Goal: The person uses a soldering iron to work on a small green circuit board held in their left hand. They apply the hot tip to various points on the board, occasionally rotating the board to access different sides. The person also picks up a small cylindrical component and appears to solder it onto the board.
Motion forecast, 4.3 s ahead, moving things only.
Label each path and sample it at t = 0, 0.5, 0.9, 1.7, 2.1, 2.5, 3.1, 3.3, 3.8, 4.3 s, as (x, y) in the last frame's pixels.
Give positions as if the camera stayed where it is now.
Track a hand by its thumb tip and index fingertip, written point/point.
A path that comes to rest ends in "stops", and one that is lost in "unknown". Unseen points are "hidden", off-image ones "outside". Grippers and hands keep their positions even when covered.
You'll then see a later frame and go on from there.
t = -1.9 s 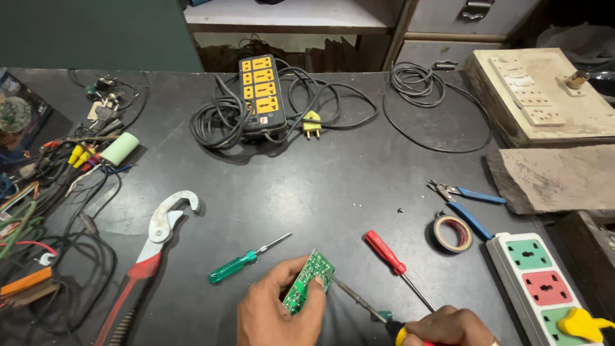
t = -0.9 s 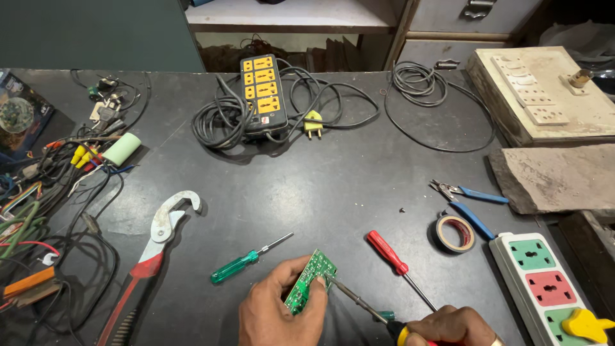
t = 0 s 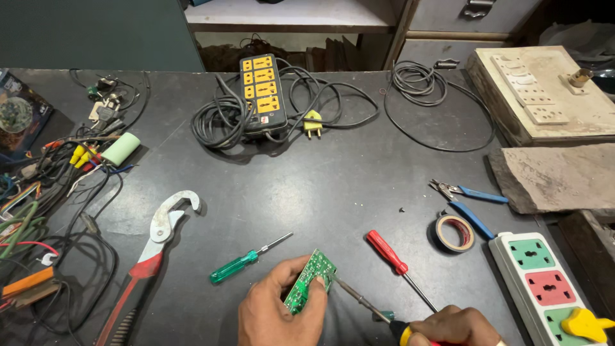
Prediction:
red and yellow soldering iron: (403, 333) (399, 332) (400, 334) (397, 334) (402, 321) (405, 330) (398, 334) (400, 334) (422, 318) outside
right hand: (410, 317)/(434, 325) (408, 321)/(430, 328) (408, 322)/(428, 329) (410, 325)/(421, 329) (418, 323)/(436, 326) (416, 319)/(435, 327) (406, 326)/(417, 325) (415, 340)/(412, 330) (428, 298)/(433, 297) outside

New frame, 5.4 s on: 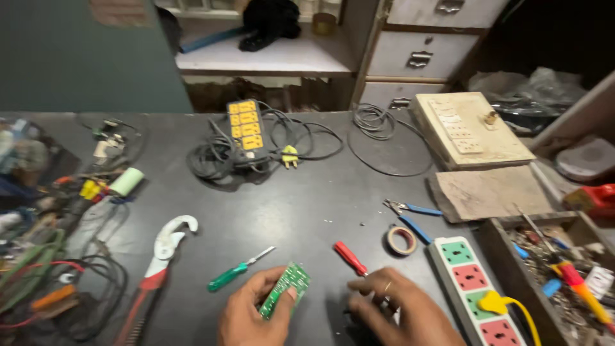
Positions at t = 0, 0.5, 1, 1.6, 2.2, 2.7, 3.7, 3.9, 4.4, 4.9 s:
small green circuit board: (284, 292) (296, 293) (309, 286) (310, 288) (315, 290) (318, 290) stops
small green cylindrical capacitor: hidden (350, 278) (343, 271) (338, 273) (340, 274) (339, 273) (347, 272) (346, 274) (342, 274) (339, 274)
left hand: (294, 287)/(288, 267) (303, 283)/(301, 258) (311, 275)/(307, 253) (297, 267)/(318, 268) (305, 273)/(331, 277) (305, 272)/(333, 278) (307, 271)/(336, 278) (307, 270)/(336, 278) (309, 271)/(338, 281) (311, 273)/(339, 283)
right hand: (362, 306)/(357, 282) (361, 275)/(355, 268) (356, 268)/(343, 265) (357, 271)/(346, 263) (360, 270)/(349, 265) (353, 277)/(352, 266) (355, 275)/(359, 260) (357, 279)/(362, 258) (352, 280)/(357, 258) (349, 277)/(356, 258)

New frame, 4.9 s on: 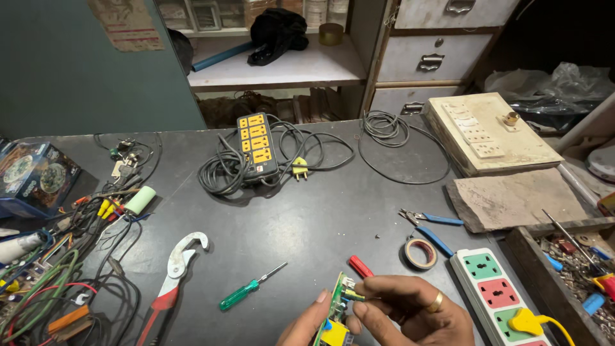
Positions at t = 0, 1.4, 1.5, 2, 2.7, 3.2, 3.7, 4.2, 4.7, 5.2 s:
left hand: (324, 295)/(354, 305) (334, 301)/(349, 296) (335, 299)/(350, 297) (331, 299)/(350, 299) (327, 295)/(349, 301) (327, 292)/(353, 303) (322, 295)/(352, 304) (324, 298)/(346, 302) (334, 298)/(351, 301) (320, 294)/(321, 292)
right hand: (366, 303)/(373, 281) (362, 316)/(362, 297) (362, 316)/(363, 299) (361, 314)/(365, 292) (362, 309)/(367, 285) (366, 309)/(372, 289) (367, 309)/(373, 291) (362, 317)/(364, 296) (360, 319)/(364, 298) (367, 303)/(374, 282)

